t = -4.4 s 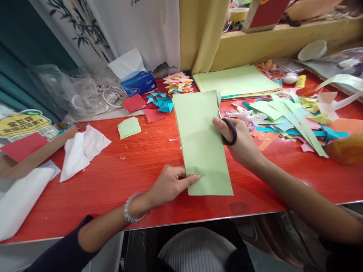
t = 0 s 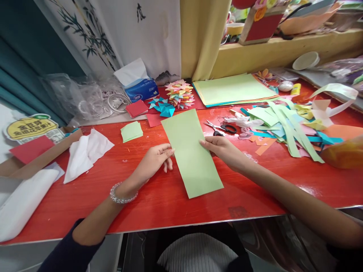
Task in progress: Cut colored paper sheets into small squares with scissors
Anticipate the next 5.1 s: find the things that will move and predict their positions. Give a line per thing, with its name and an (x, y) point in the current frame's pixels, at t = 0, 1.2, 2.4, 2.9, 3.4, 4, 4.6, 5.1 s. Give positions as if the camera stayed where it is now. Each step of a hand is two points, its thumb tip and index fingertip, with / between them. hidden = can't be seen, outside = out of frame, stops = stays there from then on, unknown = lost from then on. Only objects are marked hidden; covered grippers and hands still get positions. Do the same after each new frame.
black-handled scissors: (220, 129) (220, 129) hidden (234, 105) (223, 139) (244, 125) (234, 120) (206, 162)
large creased green paper sheet: (192, 154) (198, 167) (196, 146) (142, 86) (183, 114) (185, 112) (160, 113) (148, 97)
left hand: (177, 150)/(176, 155) (161, 153)/(160, 164) (158, 142)/(157, 122) (130, 122)/(120, 99) (181, 159)/(161, 124) (166, 143)/(166, 128) (160, 137)/(158, 132) (153, 136)/(150, 136)
right hand: (198, 142)/(197, 150) (206, 136)/(215, 149) unknown

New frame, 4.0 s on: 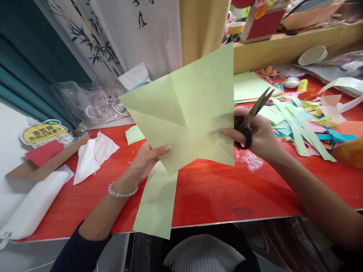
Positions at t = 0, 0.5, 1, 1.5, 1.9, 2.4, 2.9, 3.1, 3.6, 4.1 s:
black-handled scissors: (247, 125) (237, 120) (209, 162) (208, 160) (207, 162) (215, 150) (216, 142) stops
large creased green paper sheet: (187, 113) (163, 115) (151, 100) (159, 103) (154, 102) (172, 129) (205, 155) (178, 180) (163, 177) (179, 188)
left hand: (169, 145)/(169, 130) (163, 138)/(161, 133) (157, 137)/(154, 138) (164, 142)/(161, 137) (160, 139)/(157, 137) (161, 141)/(164, 133) (186, 165)/(201, 158) (185, 161)/(194, 159) (156, 148)/(156, 134) (177, 153)/(171, 135)
right hand: (223, 132)/(222, 116) (223, 120)/(221, 129) (197, 173)/(194, 170) (195, 169)/(191, 162) (197, 173)/(192, 162) (212, 148)/(211, 144) (205, 139)/(192, 148) (195, 153)/(188, 145) (193, 160)/(185, 157) (187, 171)/(181, 163)

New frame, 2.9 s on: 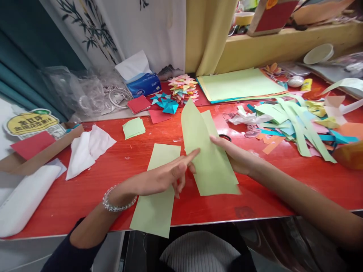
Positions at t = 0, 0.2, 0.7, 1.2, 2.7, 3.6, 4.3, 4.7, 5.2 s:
large creased green paper sheet: (209, 153) (179, 178) (163, 174) (179, 186) (204, 190) (199, 183) (205, 145) (209, 139) (190, 191)
left hand: (190, 163)/(204, 156) (188, 158)/(196, 156) (155, 144)/(156, 129) (177, 150)/(172, 130) (182, 147)/(180, 142) (179, 143)/(176, 150) (189, 160)/(185, 164) (179, 198)/(180, 206) (177, 144)/(175, 148)
right hand: (209, 136)/(193, 145) (198, 150)/(190, 142) (195, 158)/(186, 154) (189, 169)/(182, 160) (201, 145)/(210, 155) (178, 129)/(183, 134) (196, 101)/(202, 107) (206, 101)/(212, 105) (173, 138)/(176, 145)

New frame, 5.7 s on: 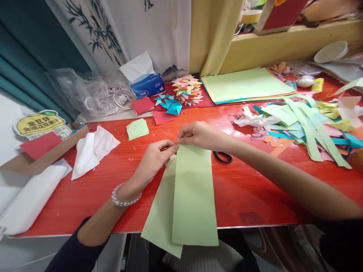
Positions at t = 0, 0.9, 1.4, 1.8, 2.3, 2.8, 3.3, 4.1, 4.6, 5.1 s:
large creased green paper sheet: (195, 193) (196, 167) (207, 150) (211, 144) (206, 153) (184, 190) (186, 199) (189, 177) (198, 152) (208, 142)
left hand: (180, 146)/(177, 153) (184, 152)/(182, 157) (186, 156)/(183, 161) (187, 163)/(184, 169) (183, 146)/(185, 147) (179, 145)/(178, 149) (181, 146)/(180, 148) (182, 150)/(175, 158) (183, 153)/(180, 160) (183, 157)/(178, 164)
right hand: (178, 141)/(179, 144) (190, 121)/(193, 124) (205, 105)/(210, 109) (213, 102)/(216, 105) (204, 108)/(206, 113) (180, 137)/(181, 140) (179, 142)/(183, 146) (188, 123)/(191, 127) (205, 105)/(207, 109) (214, 101)/(216, 105)

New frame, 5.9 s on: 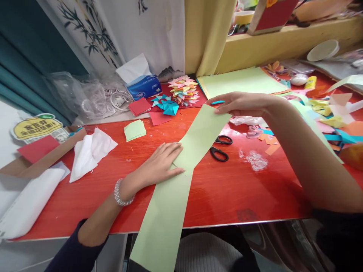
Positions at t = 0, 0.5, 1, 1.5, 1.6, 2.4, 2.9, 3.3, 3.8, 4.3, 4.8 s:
black-handled scissors: (218, 147) (218, 147) (218, 147) (218, 147) (218, 147) (218, 147) (218, 147) (218, 147) (216, 147) (220, 145) (229, 134)
large creased green paper sheet: (200, 136) (198, 140) (190, 134) (189, 151) (181, 138) (184, 138) (186, 175) (153, 135) (165, 147) (168, 165) (165, 145)
green paper rectangle: (163, 215) (158, 216) (158, 216) (158, 216) (158, 216) (158, 216) (158, 216) (171, 206) (166, 185) stops
left hand: (185, 170)/(186, 147) (190, 170)/(184, 136) (182, 159)/(187, 152) (164, 140)/(167, 136) (160, 137)/(162, 133) (153, 138)/(167, 142) (174, 140)/(166, 142) (133, 118)/(134, 116) (140, 125)/(143, 123) (152, 145)/(148, 141) (136, 126)/(137, 115)
right hand: (215, 112)/(209, 106) (198, 105)/(193, 87) (190, 92)/(172, 80) (205, 113)/(197, 107) (206, 115)/(201, 110) (199, 113)/(193, 108) (184, 130)/(185, 123) (195, 218)/(178, 209) (210, 146)/(208, 140) (223, 147)/(220, 143) (218, 133)/(212, 133)

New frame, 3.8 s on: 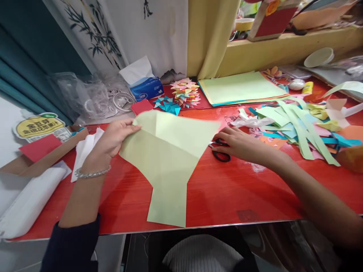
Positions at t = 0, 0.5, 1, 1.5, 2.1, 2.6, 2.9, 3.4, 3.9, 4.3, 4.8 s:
black-handled scissors: (218, 149) (221, 147) (232, 136) (241, 130) (263, 129) (263, 122) (236, 149) (214, 158) stops
large creased green paper sheet: (167, 147) (170, 166) (168, 146) (172, 135) (190, 91) (170, 93) (149, 77) (150, 76) (160, 81) (161, 83) (158, 84)
left hand: (144, 125)/(146, 123) (155, 146)/(151, 142) (141, 127)/(141, 116) (131, 120)/(138, 113) (150, 135)/(170, 124) (174, 137)/(174, 135) (166, 128)/(166, 128) (171, 134)/(169, 138) (179, 141)/(178, 151) (180, 141)/(178, 153) (180, 140)/(179, 149)
right hand: (212, 147)/(210, 142) (224, 149)/(221, 145) (221, 135)/(215, 135) (217, 138)/(230, 130) (233, 128)/(249, 127) (236, 122)/(244, 118) (225, 156)/(206, 144) (204, 169)/(199, 159) (204, 168)/(197, 160) (203, 167)/(197, 160) (202, 167)/(204, 168)

